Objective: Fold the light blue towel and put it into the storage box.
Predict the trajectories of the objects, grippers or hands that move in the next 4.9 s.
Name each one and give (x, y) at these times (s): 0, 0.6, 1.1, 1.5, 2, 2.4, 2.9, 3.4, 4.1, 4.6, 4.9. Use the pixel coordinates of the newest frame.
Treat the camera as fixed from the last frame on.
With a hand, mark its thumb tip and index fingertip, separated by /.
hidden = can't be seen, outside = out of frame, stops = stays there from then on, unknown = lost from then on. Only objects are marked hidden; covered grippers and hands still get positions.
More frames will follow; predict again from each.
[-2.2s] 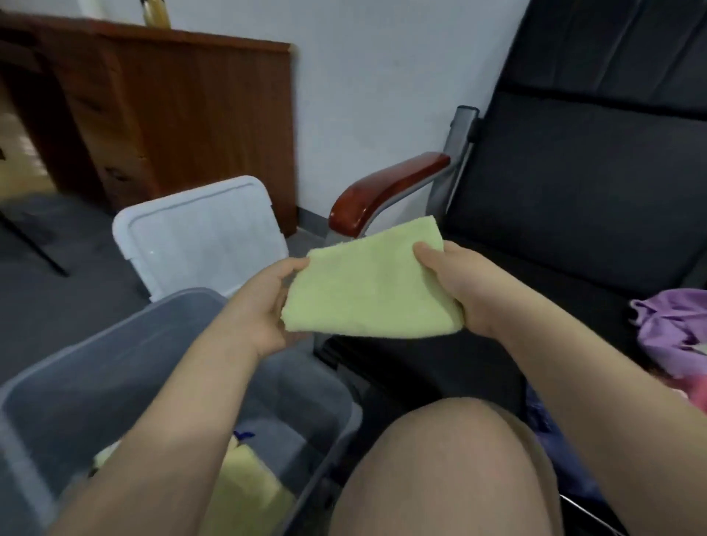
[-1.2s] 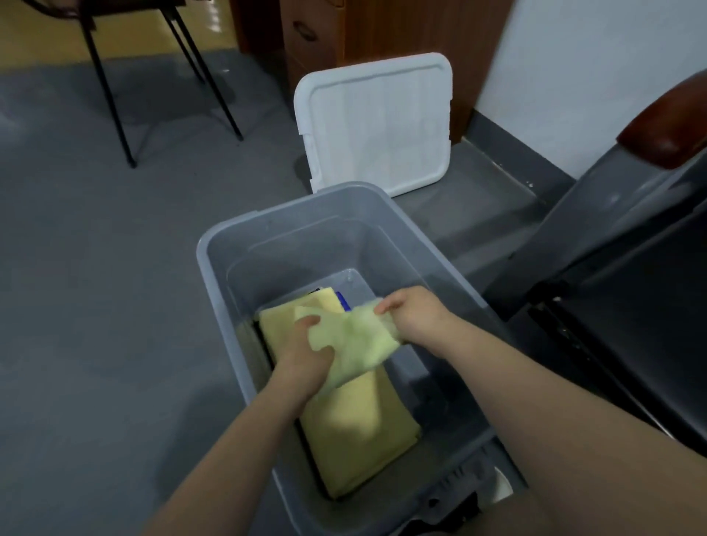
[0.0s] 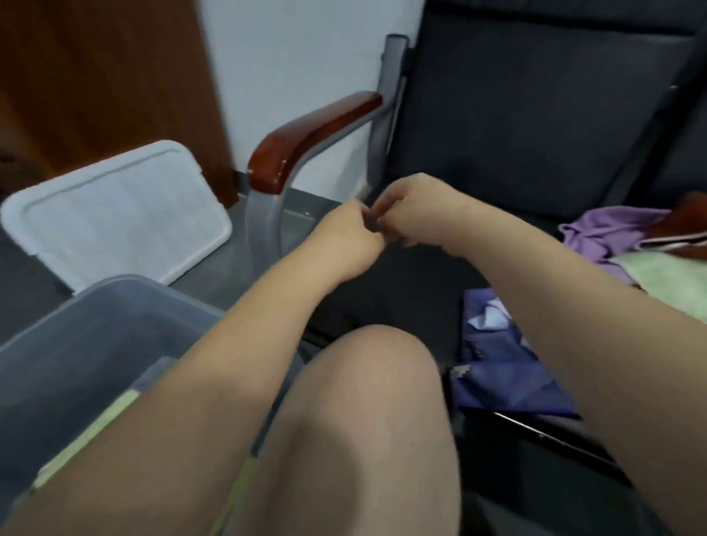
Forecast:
light blue towel: (494, 317) (563, 344) (539, 276) (534, 261) (536, 244) (536, 290) (550, 224) (570, 211) (547, 199) (520, 324) (499, 314)
dark blue towel: (508, 370) (508, 370) (485, 300) (496, 275) (600, 212) stops
left hand: (392, 230)/(380, 218) (489, 330)/(487, 303) (473, 267)/(474, 253) (489, 266)/(483, 237) (462, 182)/(461, 192) (479, 292)/(479, 300) (478, 186)/(479, 198) (477, 112)/(469, 124) (453, 134)/(452, 150) (428, 281)/(423, 290) (413, 262)/(413, 268)
right hand: (382, 226)/(372, 228) (540, 338)/(537, 311) (565, 248)/(565, 244) (572, 209)/(567, 224) (631, 215)/(610, 218) (610, 255)/(601, 259) (657, 223)/(633, 206) outside (674, 199)/(679, 201) (630, 343)/(643, 347) (595, 291)/(598, 300)

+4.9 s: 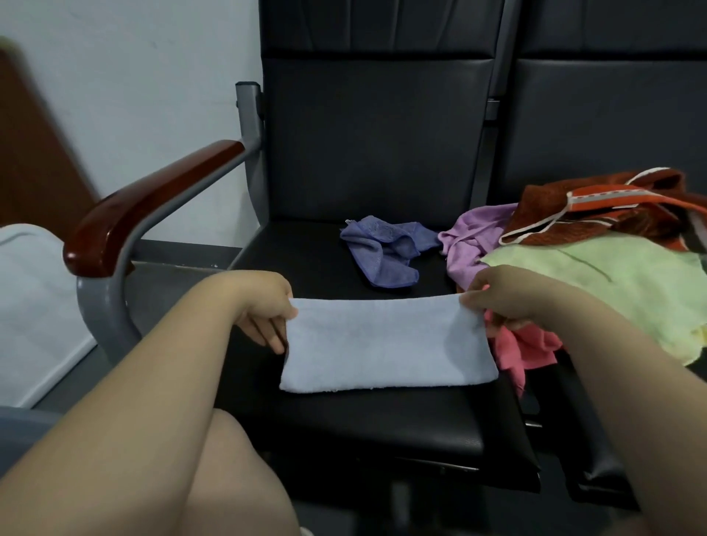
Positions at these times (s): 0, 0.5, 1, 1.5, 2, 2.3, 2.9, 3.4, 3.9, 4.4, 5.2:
light blue towel: (387, 344) (380, 346) (378, 353) (362, 366) (364, 349) (388, 301) (391, 272) (390, 359) (391, 361) (391, 337) (416, 277)
left hand: (292, 311)/(295, 317) (286, 314)/(289, 313) (383, 324)/(375, 319) (354, 343)/(346, 325) (360, 309)/(357, 304) (364, 265)/(358, 240) (357, 246)/(354, 242) (335, 345)/(325, 342) (365, 352)/(350, 343) (370, 321)/(361, 314) (378, 287)/(382, 281)
right hand: (467, 298)/(473, 306) (440, 304)/(454, 315) (403, 364)/(426, 371) (427, 336)/(438, 345) (410, 328)/(417, 325) (427, 279)/(437, 257) (439, 245)/(432, 241) (446, 363)/(449, 366) (421, 333)/(436, 345) (416, 303)/(423, 317) (443, 217)/(436, 244)

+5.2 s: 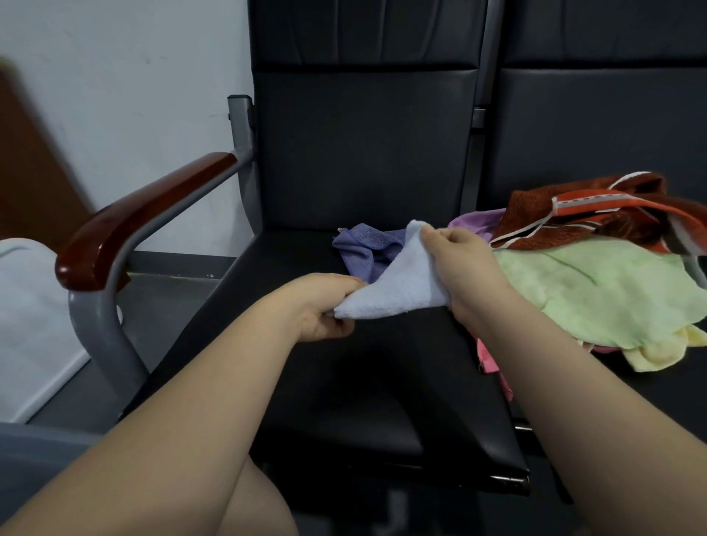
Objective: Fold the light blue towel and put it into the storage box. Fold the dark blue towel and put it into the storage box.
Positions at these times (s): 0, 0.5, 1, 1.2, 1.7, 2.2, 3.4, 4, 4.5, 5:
light blue towel: (404, 284) (354, 232) (122, 307) outside outside outside outside outside outside outside
left hand: (367, 294)/(371, 288) (335, 209)/(378, 244) (100, 303)/(125, 297) outside outside outside outside outside outside outside
right hand: (428, 225)/(422, 251) (333, 136)/(342, 160) (129, 211)/(144, 227) (5, 286)/(29, 299) outside outside outside outside outside outside

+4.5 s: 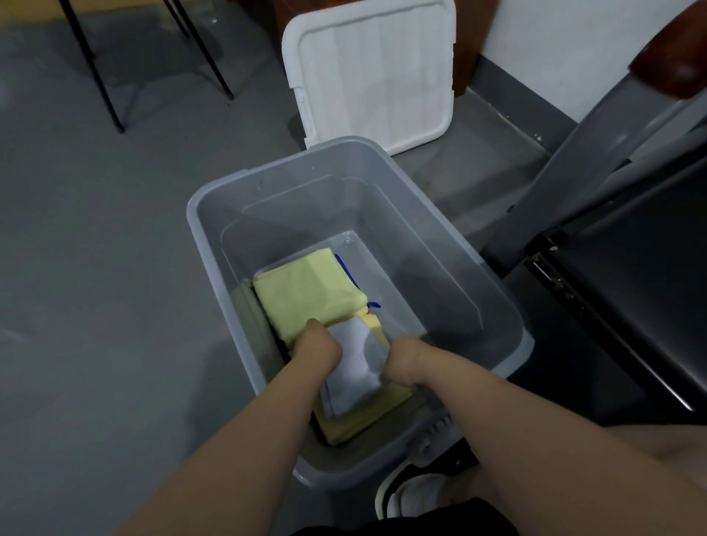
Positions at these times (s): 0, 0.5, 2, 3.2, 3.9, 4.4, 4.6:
light blue towel: (353, 365) (367, 376) hidden hidden hidden hidden hidden
left hand: (322, 336)/(323, 332) (384, 291)/(371, 275) outside outside outside unknown
right hand: (387, 366)/(393, 352) (405, 297)/(407, 297) outside unknown

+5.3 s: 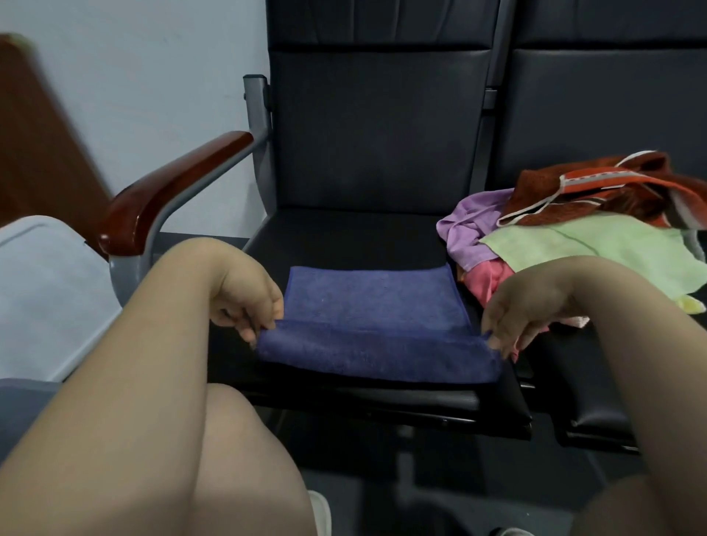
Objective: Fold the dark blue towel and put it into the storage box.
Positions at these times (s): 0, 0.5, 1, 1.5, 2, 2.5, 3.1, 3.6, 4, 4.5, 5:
dark blue towel: (376, 326) (373, 293) (376, 299) (367, 310) (359, 307) (359, 295) (377, 221) (389, 252) (394, 278) (401, 267) (403, 278)
left hand: (264, 327)/(274, 325) (290, 256)/(298, 255) (305, 261)/(312, 249) (364, 288)/(358, 284) (345, 285)/(334, 283) (331, 271)/(330, 272) (335, 176)/(341, 187) (345, 212)/(345, 224) (358, 286)/(350, 292) (369, 248)/(366, 245) (374, 291)/(368, 282)
right hand: (499, 353)/(491, 345) (452, 262)/(457, 267) (440, 259)/(450, 260) (391, 327)/(397, 318) (407, 281)/(420, 292) (404, 285)/(407, 282) (432, 179)/(430, 190) (432, 208)/(434, 227) (420, 285)/(436, 287) (435, 251)/(435, 243) (436, 296)/(445, 291)

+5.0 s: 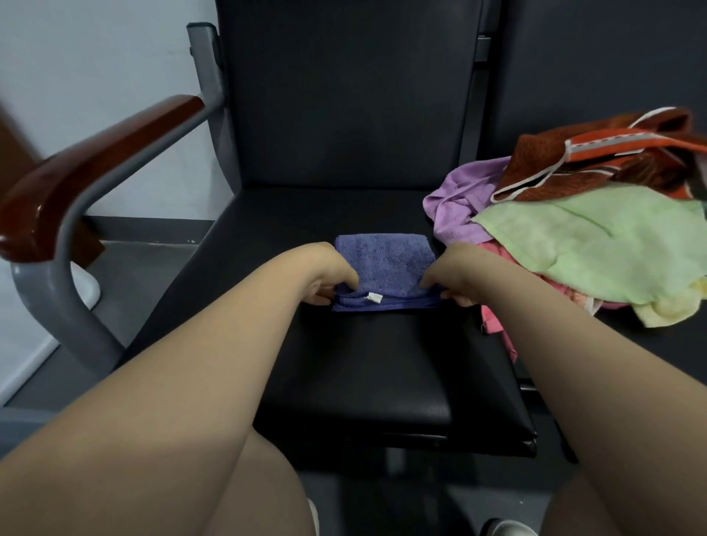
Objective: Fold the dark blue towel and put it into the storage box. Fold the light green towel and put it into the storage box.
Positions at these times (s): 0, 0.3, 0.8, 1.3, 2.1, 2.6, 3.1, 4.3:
dark blue towel: (386, 270) (382, 272) (323, 229) outside outside outside outside hidden
left hand: (354, 285)/(345, 275) (355, 283)/(353, 278) (280, 228)/(291, 206) outside outside unknown
right hand: (424, 287)/(435, 280) (402, 283)/(414, 276) (379, 237)/(364, 242) (41, 289)/(52, 283) outside outside outside unknown

